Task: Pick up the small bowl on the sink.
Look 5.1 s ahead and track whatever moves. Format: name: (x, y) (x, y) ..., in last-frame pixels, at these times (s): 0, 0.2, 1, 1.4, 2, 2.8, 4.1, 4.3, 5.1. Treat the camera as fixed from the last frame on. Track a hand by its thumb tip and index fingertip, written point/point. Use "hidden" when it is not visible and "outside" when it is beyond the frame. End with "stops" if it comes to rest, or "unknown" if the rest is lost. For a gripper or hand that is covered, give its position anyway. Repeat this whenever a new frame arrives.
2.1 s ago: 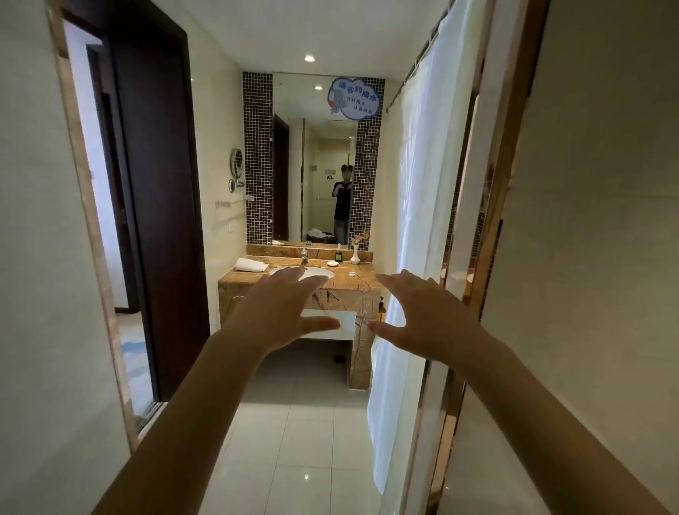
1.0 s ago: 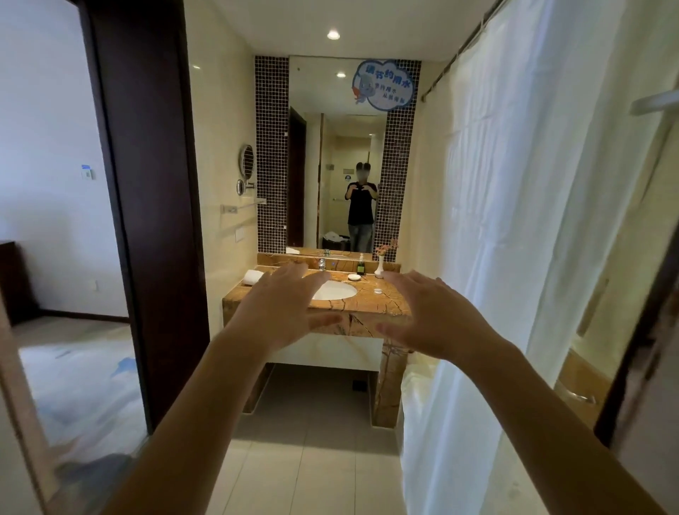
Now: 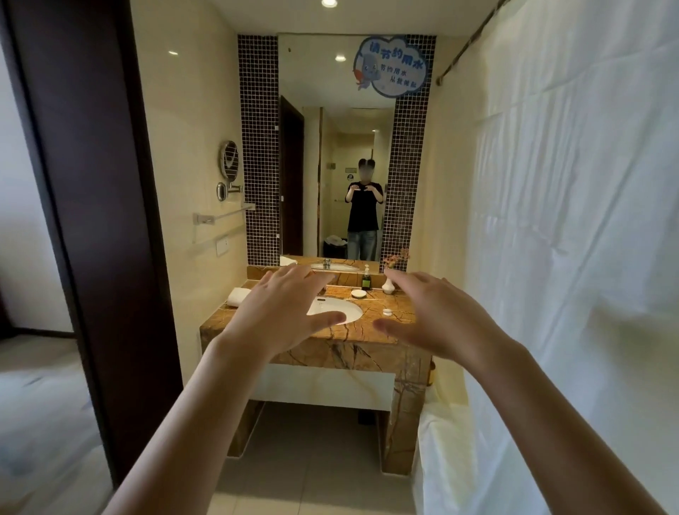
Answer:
left hand: (344, 317)/(332, 268) (330, 287)/(322, 248) (330, 244)/(323, 225) (342, 235)/(334, 220) (332, 223)/(327, 208) (327, 219)/(324, 207) (341, 235)/(342, 231) (349, 257)/(350, 253) (353, 290)/(352, 289)
right hand: (370, 322)/(382, 261) (350, 296)/(365, 245) (343, 251)/(352, 225) (352, 238)/(359, 217) (342, 227)/(349, 213) (333, 219)/(339, 209) (345, 236)/(352, 231) (352, 254)/(359, 251) (361, 291)/(363, 290)

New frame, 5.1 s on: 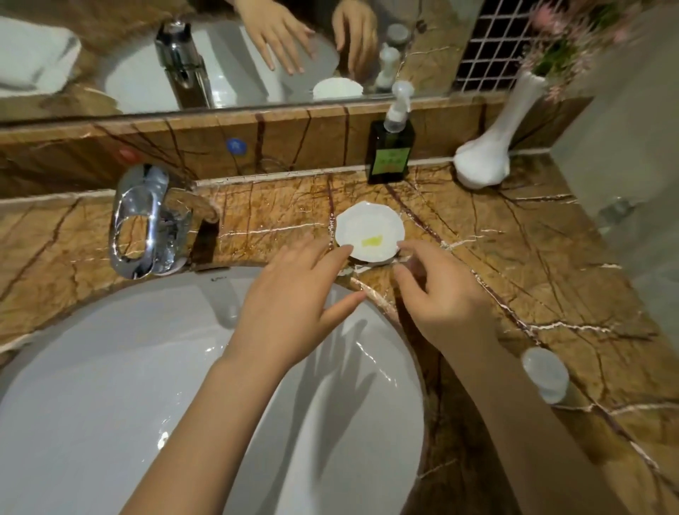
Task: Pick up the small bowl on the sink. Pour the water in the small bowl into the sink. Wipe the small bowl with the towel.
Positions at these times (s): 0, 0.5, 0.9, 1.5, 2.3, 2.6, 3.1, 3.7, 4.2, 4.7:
small white bowl: (369, 231) (370, 232) (332, 254) (197, 377) (164, 374) (30, 367) outside outside outside outside
left hand: (364, 290)/(347, 246) (343, 285)/(330, 239) (282, 317)/(270, 268) (111, 454)/(104, 415) (68, 449)/(66, 416) outside outside outside outside outside
right hand: (400, 263)/(401, 239) (401, 238)/(398, 228) (368, 260)/(360, 253) (229, 371)/(229, 367) (199, 363)/(198, 362) (75, 367)/(66, 359) (15, 385)/(10, 364) outside outside outside

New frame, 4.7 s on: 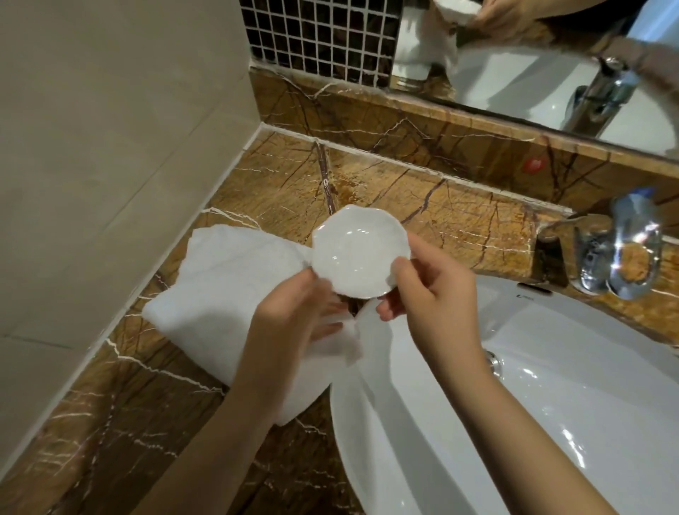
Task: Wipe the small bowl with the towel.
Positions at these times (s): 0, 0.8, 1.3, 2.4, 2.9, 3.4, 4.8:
small white bowl: (360, 252) (297, 280) (309, 261) (341, 267) (351, 253) (338, 271) (337, 269)
white towel: (239, 308) (347, 288) (270, 270) (322, 326) (332, 319) (335, 326) (334, 326)
left hand: (334, 282)/(343, 278) (270, 266)/(262, 295) (293, 266)/(299, 289) (312, 255)/(336, 258) (326, 264)/(328, 262) (323, 249)/(334, 275) (324, 273)/(351, 256)
right hand: (403, 262)/(380, 224) (389, 257)/(397, 255) (336, 304)/(310, 289) (378, 287)/(367, 279) (398, 269)/(392, 252) (389, 235)/(388, 275) (382, 279)/(368, 261)

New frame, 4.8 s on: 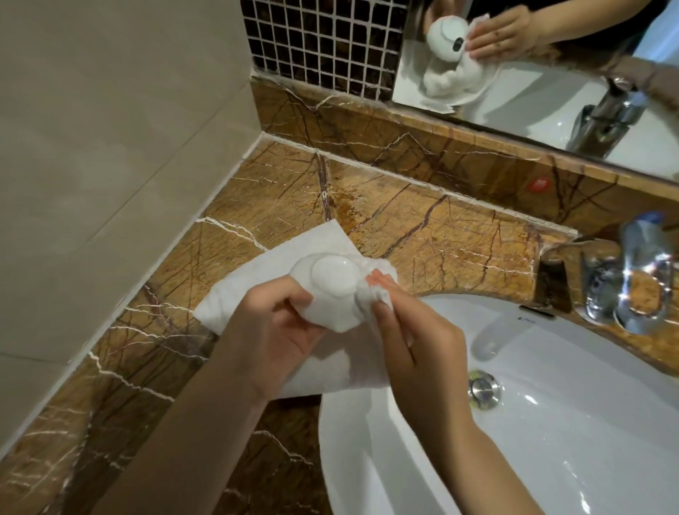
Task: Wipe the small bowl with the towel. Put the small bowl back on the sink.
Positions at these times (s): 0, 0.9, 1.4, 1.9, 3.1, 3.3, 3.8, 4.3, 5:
small white bowl: (329, 290) (336, 267) (300, 246) (279, 231) outside outside outside outside outside
white towel: (324, 350) (265, 297) (349, 323) (283, 313) (293, 296) (293, 296) hidden hidden hidden
left hand: (315, 294)/(344, 276) (328, 275)/(337, 274) (288, 258)/(304, 249) (253, 272)/(270, 255) outside outside outside outside outside
right hand: (376, 302)/(362, 282) (358, 307)/(362, 277) (394, 332)/(419, 305) (283, 289)/(314, 251) outside outside outside outside outside

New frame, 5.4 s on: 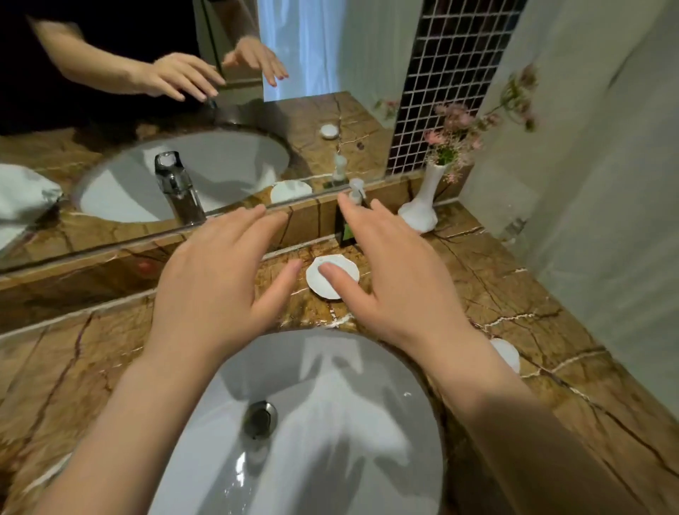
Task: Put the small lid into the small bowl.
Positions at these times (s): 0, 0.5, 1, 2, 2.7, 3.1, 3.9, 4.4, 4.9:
small round white lid: (506, 355) (506, 355) (506, 355) (492, 335) (445, 331) (346, 308) (343, 273) (341, 273) (346, 269)
small round white lid: hidden hidden hidden (511, 364) (498, 344) (429, 306) (396, 276) (383, 271) (338, 273)
left hand: (297, 257)/(282, 216) (397, 275)/(379, 232) (573, 347)/(543, 304) (495, 346)/(501, 320) (448, 340)/(452, 313) (347, 317)/(350, 291) (342, 281)/(338, 262) (343, 272)/(333, 257) (306, 269)/(295, 256)
right hand: (321, 259)/(344, 192) (426, 280)/(446, 223) (615, 348)/(615, 305) (507, 369)/(512, 335) (494, 347)/(490, 324) (425, 309)/(420, 286) (393, 276)/(390, 258) (381, 270)/(377, 256) (333, 276)/(324, 252)

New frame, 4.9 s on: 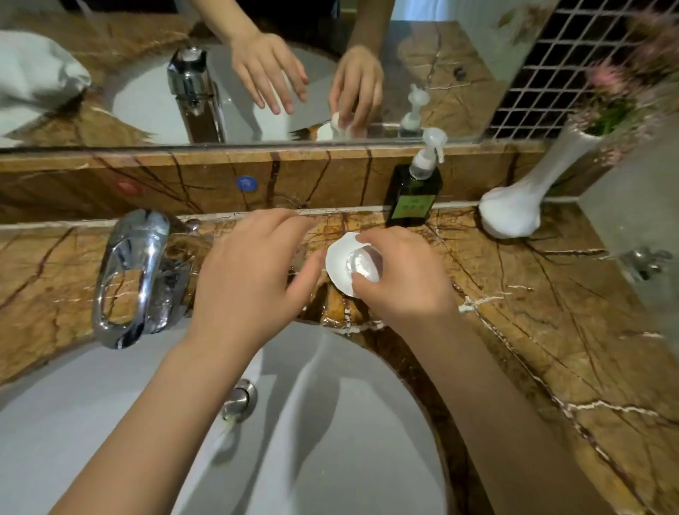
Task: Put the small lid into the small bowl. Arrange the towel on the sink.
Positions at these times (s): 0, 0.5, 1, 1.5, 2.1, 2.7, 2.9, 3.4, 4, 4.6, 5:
small round white lid: (376, 266) (383, 265) (396, 263) (396, 263) hidden hidden hidden hidden hidden hidden hidden
small round white lid: (366, 264) (356, 259) (397, 247) (397, 247) hidden hidden hidden hidden hidden hidden hidden
left hand: (318, 249)/(310, 225) (301, 269)/(293, 247) (389, 92)/(350, 29) unknown
right hand: (360, 266)/(357, 228) (353, 261)/(351, 229) (463, 109)/outside outside unknown

